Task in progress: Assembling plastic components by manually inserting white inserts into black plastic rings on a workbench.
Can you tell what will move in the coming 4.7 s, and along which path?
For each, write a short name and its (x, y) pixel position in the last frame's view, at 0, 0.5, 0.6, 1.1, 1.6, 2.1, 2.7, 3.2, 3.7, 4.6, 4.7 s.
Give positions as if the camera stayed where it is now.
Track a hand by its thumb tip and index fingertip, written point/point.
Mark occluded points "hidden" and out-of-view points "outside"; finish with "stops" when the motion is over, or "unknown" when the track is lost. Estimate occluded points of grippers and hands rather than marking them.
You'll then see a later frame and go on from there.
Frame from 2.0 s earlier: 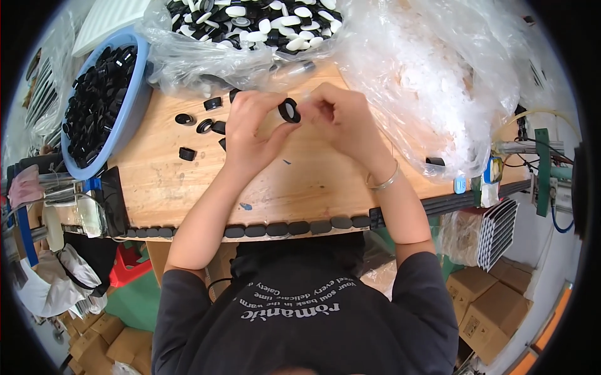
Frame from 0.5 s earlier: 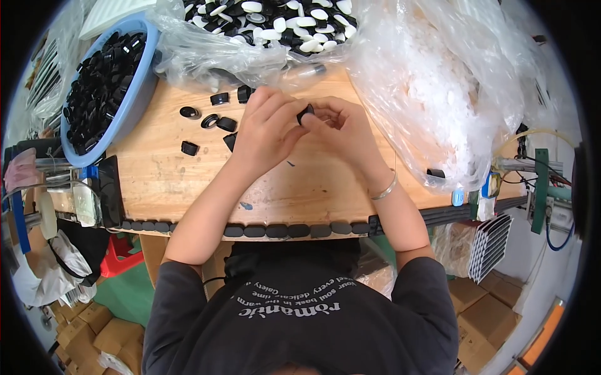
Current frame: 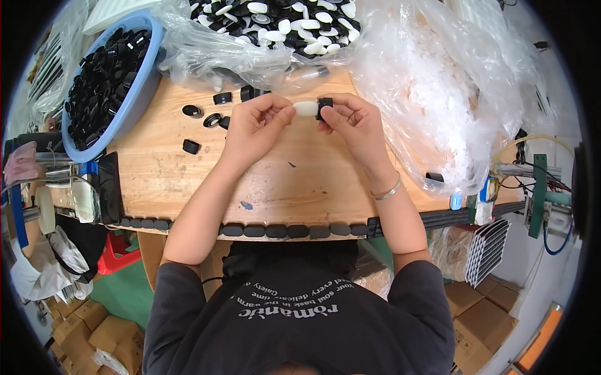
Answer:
black ring with white insert: (316, 109) (315, 110) (305, 38) hidden hidden hidden hidden hidden hidden hidden hidden
black oval plastic ring: hidden hidden hidden (269, 102) (269, 102) (272, 102) (296, 112) (300, 112) (299, 111) (292, 107) (293, 107)
white oval plastic insert: hidden hidden hidden hidden hidden hidden hidden hidden hidden (392, 68) (368, 74)
left hand: (293, 113)/(294, 110) (292, 118)/(290, 117) (274, 99)/(271, 96) (271, 114)/(266, 96) (271, 114)/(265, 102) (266, 107)/(265, 95) (281, 111)/(291, 97) (285, 117)/(294, 98) (286, 118)/(293, 100) (286, 112)/(288, 92) (287, 112)/(289, 92)
right hand: (323, 110)/(318, 101) (325, 106)/(319, 92) (315, 53)/(314, 37) (367, 84)/(364, 74) (428, 87)/(432, 86) (407, 97)/(411, 97) (466, 100)/(467, 102) (419, 93)/(420, 90) (452, 94)/(460, 99) (405, 76)/(404, 69) (380, 78)/(380, 68)

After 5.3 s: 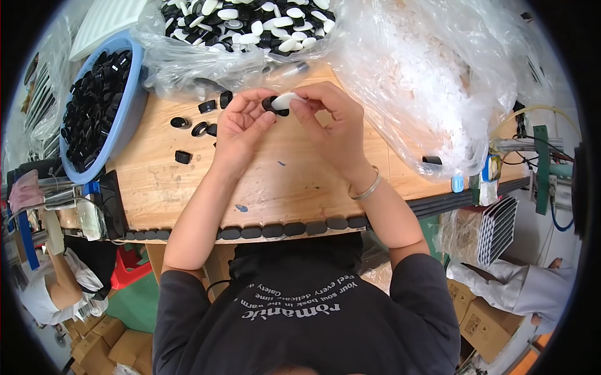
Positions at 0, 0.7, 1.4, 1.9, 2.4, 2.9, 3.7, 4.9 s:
white oval plastic insert: (285, 101) (290, 110) (293, 108) (282, 103) (276, 108) (263, 110) (277, 112) (275, 113)
left hand: (273, 114)/(272, 90) (281, 120)/(274, 101) (274, 113)/(272, 108) (263, 106)/(265, 105) (259, 116)/(258, 117) (258, 111)/(262, 115) (270, 113)/(271, 118) (269, 115)/(270, 111)
right hand: (295, 105)/(296, 93) (286, 117)/(283, 108) (292, 110)/(283, 100) (287, 109)/(294, 93) (278, 120)/(283, 105) (277, 117)/(288, 104) (287, 118)/(299, 100) (287, 121)/(293, 111)

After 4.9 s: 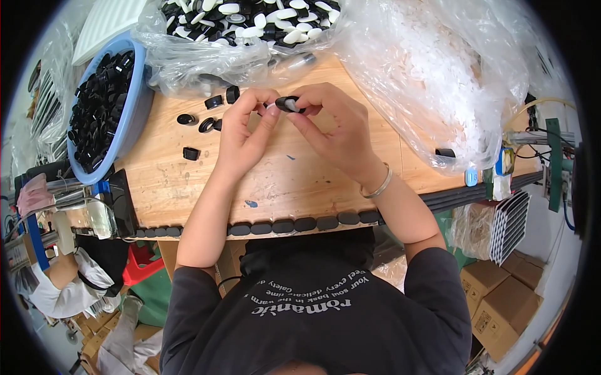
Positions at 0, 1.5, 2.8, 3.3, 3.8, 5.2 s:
left hand: (276, 109)/(276, 104) (279, 117)/(279, 99) (284, 115)/(279, 101) (286, 113)/(283, 105) (282, 112)/(282, 108) (283, 119)/(281, 95)
right hand: (294, 114)/(299, 104) (296, 117)/(296, 109) (296, 114)/(295, 101) (296, 112)/(292, 103) (294, 115)/(291, 106) (290, 127)/(302, 114)

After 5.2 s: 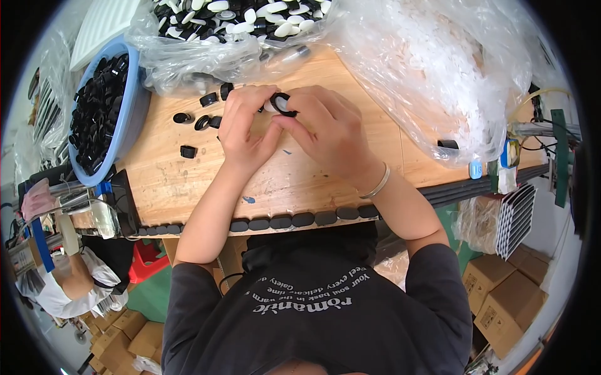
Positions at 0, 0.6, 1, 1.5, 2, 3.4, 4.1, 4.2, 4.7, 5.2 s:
black oval plastic ring: (283, 104) (278, 96) (297, 106) (309, 92) (308, 94) (281, 98) (257, 92) (256, 93) (277, 102) (273, 105)
white oval plastic insert: (275, 104) (277, 97) hidden hidden hidden (280, 98) (255, 92) (253, 92) (275, 101) (272, 105)
small translucent plastic insert: hidden hidden hidden hidden hidden hidden hidden hidden (454, 113) (314, 83)
left hand: (277, 113)/(272, 90) (281, 107)/(270, 80) (294, 111)/(291, 94) (298, 105)/(295, 82) (302, 108)/(291, 83) (286, 114)/(275, 81) (266, 108)/(250, 75) (265, 108)/(250, 76) (283, 118)/(274, 86) (284, 113)/(263, 93)
right hand: (283, 121)/(294, 108) (289, 105)/(291, 97) (309, 101)/(302, 94) (318, 88)/(312, 81) (314, 89)/(310, 82) (314, 82)/(315, 67) (446, 52)/(445, 50) (465, 62)/(464, 60) (457, 122)/(457, 114) (322, 85)/(327, 79)

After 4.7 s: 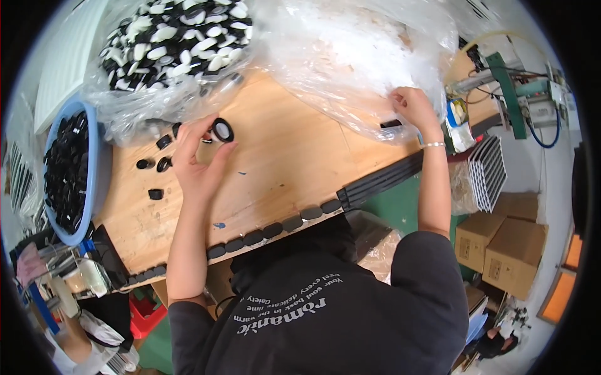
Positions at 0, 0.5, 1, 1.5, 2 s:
white oval plastic insert: (221, 130) (218, 134) (207, 138) (215, 135) hidden
small translucent plastic insert: (392, 96) (248, 105) (214, 133) (219, 134) (226, 136)
left hand: (231, 144)/(217, 116) (231, 139)/(208, 125) (226, 140)/(204, 127) (225, 140)/(202, 127) (236, 146)/(219, 127)
right hand: (397, 103)/(395, 96) (255, 105)/(257, 99) (228, 135)/(224, 132) (232, 132)/(224, 116) (228, 143)/(219, 130)

